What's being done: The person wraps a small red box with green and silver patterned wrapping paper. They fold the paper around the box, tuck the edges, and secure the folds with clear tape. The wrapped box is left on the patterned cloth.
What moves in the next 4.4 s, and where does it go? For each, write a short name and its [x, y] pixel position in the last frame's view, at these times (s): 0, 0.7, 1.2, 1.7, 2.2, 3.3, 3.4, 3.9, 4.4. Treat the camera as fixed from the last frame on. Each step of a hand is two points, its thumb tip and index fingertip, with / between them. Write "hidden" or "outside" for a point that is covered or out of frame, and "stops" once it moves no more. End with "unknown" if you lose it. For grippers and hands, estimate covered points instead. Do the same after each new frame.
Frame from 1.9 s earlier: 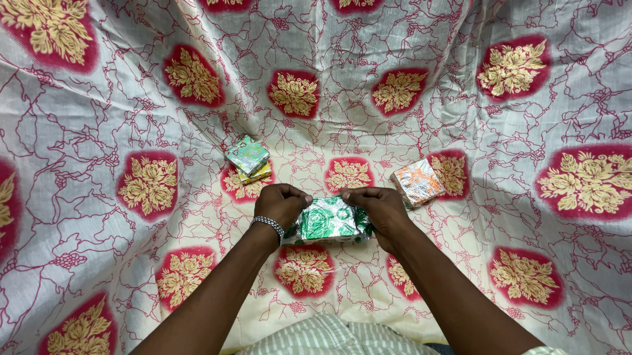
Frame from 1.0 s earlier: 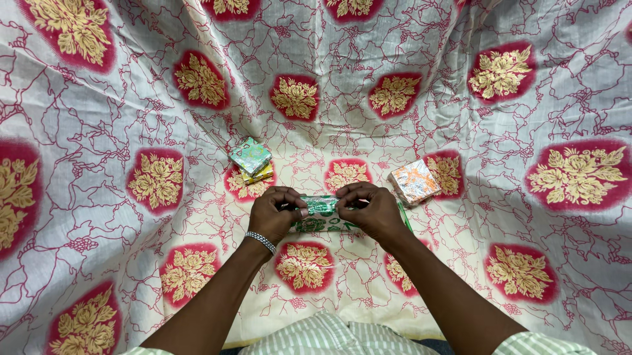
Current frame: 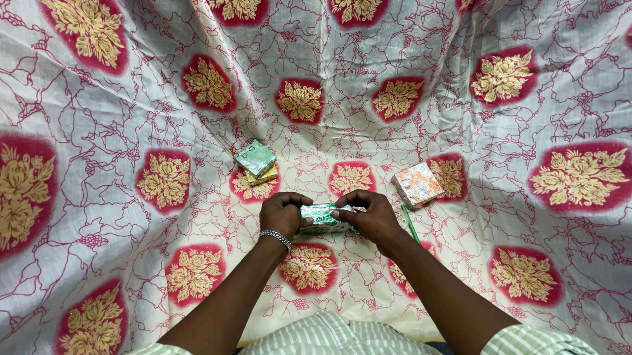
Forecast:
roll of clear tape: hidden hidden hidden [400, 217] [394, 223] [361, 233] [360, 234] [340, 232] [336, 228]
left hand: [296, 212]/[309, 202] [304, 212]/[313, 199] [312, 240]/[335, 208] [315, 242]/[338, 213] [315, 240]/[334, 214] [314, 240]/[334, 214] [314, 240]/[335, 213] [317, 233]/[328, 214] [316, 239]/[333, 210]
right hand: [335, 216]/[338, 208] [343, 226]/[338, 201] [337, 217]/[343, 181] [390, 232]/[410, 207] [385, 235]/[405, 203] [355, 212]/[355, 209] [352, 211]/[351, 211] [326, 211]/[332, 210] [332, 233]/[345, 217]

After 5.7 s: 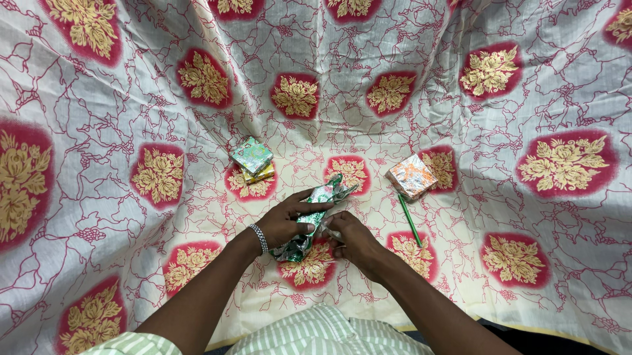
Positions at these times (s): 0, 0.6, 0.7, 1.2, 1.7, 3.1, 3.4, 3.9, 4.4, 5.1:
box in green and silver wrapping paper: [309, 219] [308, 218] [308, 219] [310, 218] [311, 218] [311, 219] [307, 210] [308, 210] [291, 186] [303, 235]
roll of clear tape: [331, 232] [328, 228] [328, 227] [325, 223] hidden [331, 229] [327, 220] [319, 203] [296, 187] [304, 218]
left hand: [311, 234]/[328, 205] [318, 228]/[327, 205] [317, 230]/[327, 205] [315, 232]/[327, 204] [315, 230]/[328, 203] [314, 219]/[306, 200] [313, 213]/[310, 206] [297, 206]/[300, 208] [293, 199]/[292, 201] [311, 235]/[290, 193]
right hand: [333, 222]/[327, 224] [317, 222]/[318, 225] [313, 223]/[317, 223] [325, 197]/[335, 210] [327, 192]/[340, 208] [333, 220]/[325, 224] [325, 212]/[317, 216] [299, 209]/[312, 197] [300, 227]/[327, 187] [335, 238]/[314, 198]

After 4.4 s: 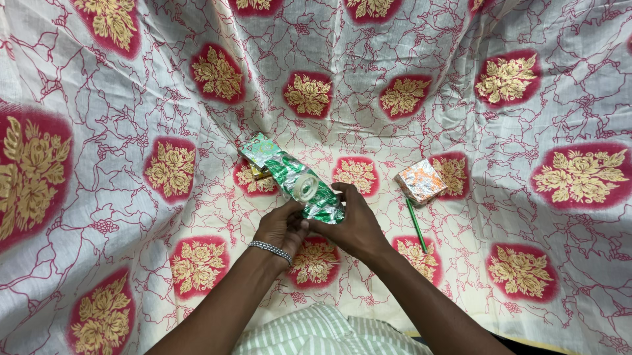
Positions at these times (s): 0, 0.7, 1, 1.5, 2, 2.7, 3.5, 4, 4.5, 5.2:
box in green and silver wrapping paper: [300, 185] [310, 235] [321, 245] [345, 244] [341, 230] [331, 233] [329, 233] [329, 230] [330, 232] [331, 235]
roll of clear tape: [305, 186] [312, 217] [312, 222] [335, 224] [323, 211] hidden hidden hidden hidden hidden
green pen: [417, 226] [417, 226] [417, 226] [417, 226] [417, 226] [417, 226] [398, 229] [379, 202] [373, 208] [359, 211]
left hand: [301, 198]/[300, 200] [319, 235]/[299, 192] [322, 231]/[310, 214] [354, 228]/[326, 223] [340, 218]/[325, 220] [338, 220]/[318, 226] [332, 217]/[316, 222] [328, 212]/[318, 219] [332, 217]/[315, 221] [330, 220]/[310, 213]
right hand: [308, 226]/[336, 187] [342, 239]/[323, 198] [345, 223]/[329, 178] [356, 221]/[355, 218] [349, 214]/[352, 203] [339, 218]/[344, 207] [388, 224]/[391, 211] [356, 197]/[341, 204] [343, 218]/[342, 210] [338, 222]/[337, 215]

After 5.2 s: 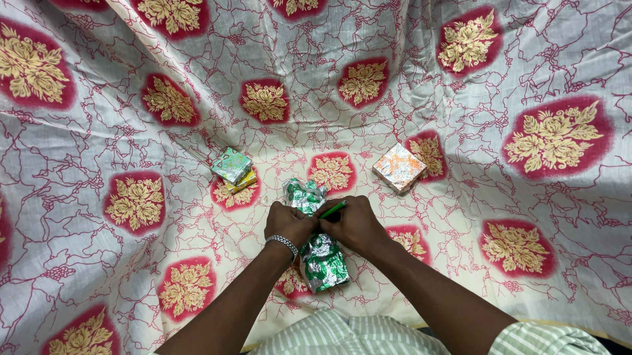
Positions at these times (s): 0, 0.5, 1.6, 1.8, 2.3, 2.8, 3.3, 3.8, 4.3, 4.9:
box in green and silver wrapping paper: [316, 237] [318, 234] [311, 231] [313, 234] [313, 234] [314, 230] [302, 203] [297, 203] [298, 212] [301, 212]
roll of clear tape: hidden hidden hidden hidden [317, 196] [356, 209] [333, 208] [301, 222] [307, 229] [308, 238]
green pen: [333, 210] [331, 211] [330, 208] [356, 195] stops
left hand: [316, 220]/[295, 217] [315, 218]/[297, 214] [298, 209]/[297, 215] [289, 198]/[285, 206] [330, 194]/[313, 187] [317, 235]/[274, 227] [313, 231]/[270, 201] [295, 236]/[274, 202] [286, 221]/[284, 216] [296, 226]/[287, 220]
right hand: [320, 223]/[318, 216] [320, 224]/[316, 217] [308, 221]/[331, 206] [343, 208]/[349, 190] [318, 222]/[316, 195] [341, 217]/[346, 207] [333, 217]/[333, 204] [306, 235]/[308, 215] [310, 241]/[311, 229] [310, 248]/[315, 243]

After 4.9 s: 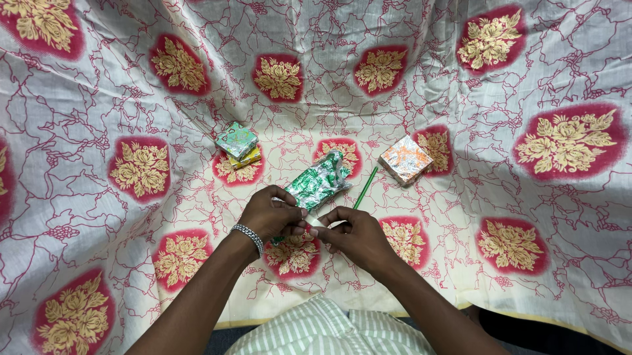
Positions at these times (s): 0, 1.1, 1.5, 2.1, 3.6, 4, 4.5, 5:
roll of clear tape: [314, 223] [307, 221] [306, 221] [312, 226] [301, 194] [299, 201] [308, 212] [310, 212]
left hand: [302, 210]/[292, 203] [296, 210]/[294, 216] [292, 210]/[286, 213] [298, 214]/[283, 198] [293, 203]/[288, 189] [292, 209]/[287, 198] [298, 211]/[288, 200] [301, 201]/[284, 203]
right hand: [317, 233]/[321, 228] [309, 234]/[312, 227] [311, 233]/[316, 230] [309, 232]/[319, 238] [297, 183]/[304, 193] [296, 192]/[304, 209] [306, 195]/[305, 203] [302, 198]/[313, 204]

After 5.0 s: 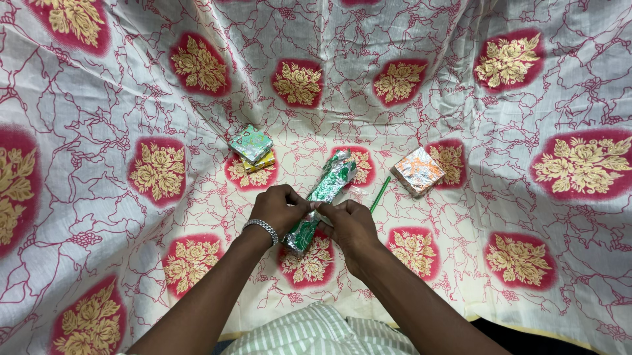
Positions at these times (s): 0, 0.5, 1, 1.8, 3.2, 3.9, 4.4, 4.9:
box in green and silver wrapping paper: [319, 202] [306, 204] [299, 217] [333, 243] [337, 242] [336, 236] [339, 238] [343, 239]
roll of clear tape: [324, 218] [321, 202] [319, 202] [309, 208] hidden hidden hidden hidden
green pen: [379, 196] [379, 196] [379, 196] [379, 196] [379, 196] [376, 193] [367, 195] [367, 194]
left hand: [314, 206]/[296, 208] [308, 207]/[286, 189] [315, 215]/[286, 154] [324, 216]/[308, 205] [324, 214]/[316, 217] [317, 210]/[314, 213] stops
right hand: [318, 204]/[327, 210] [310, 219]/[332, 195] [324, 232]/[330, 188] [334, 225]/[337, 213] [339, 212]/[346, 218] [382, 190]/[380, 179] [343, 199]/[351, 193] [345, 201]/[354, 192]

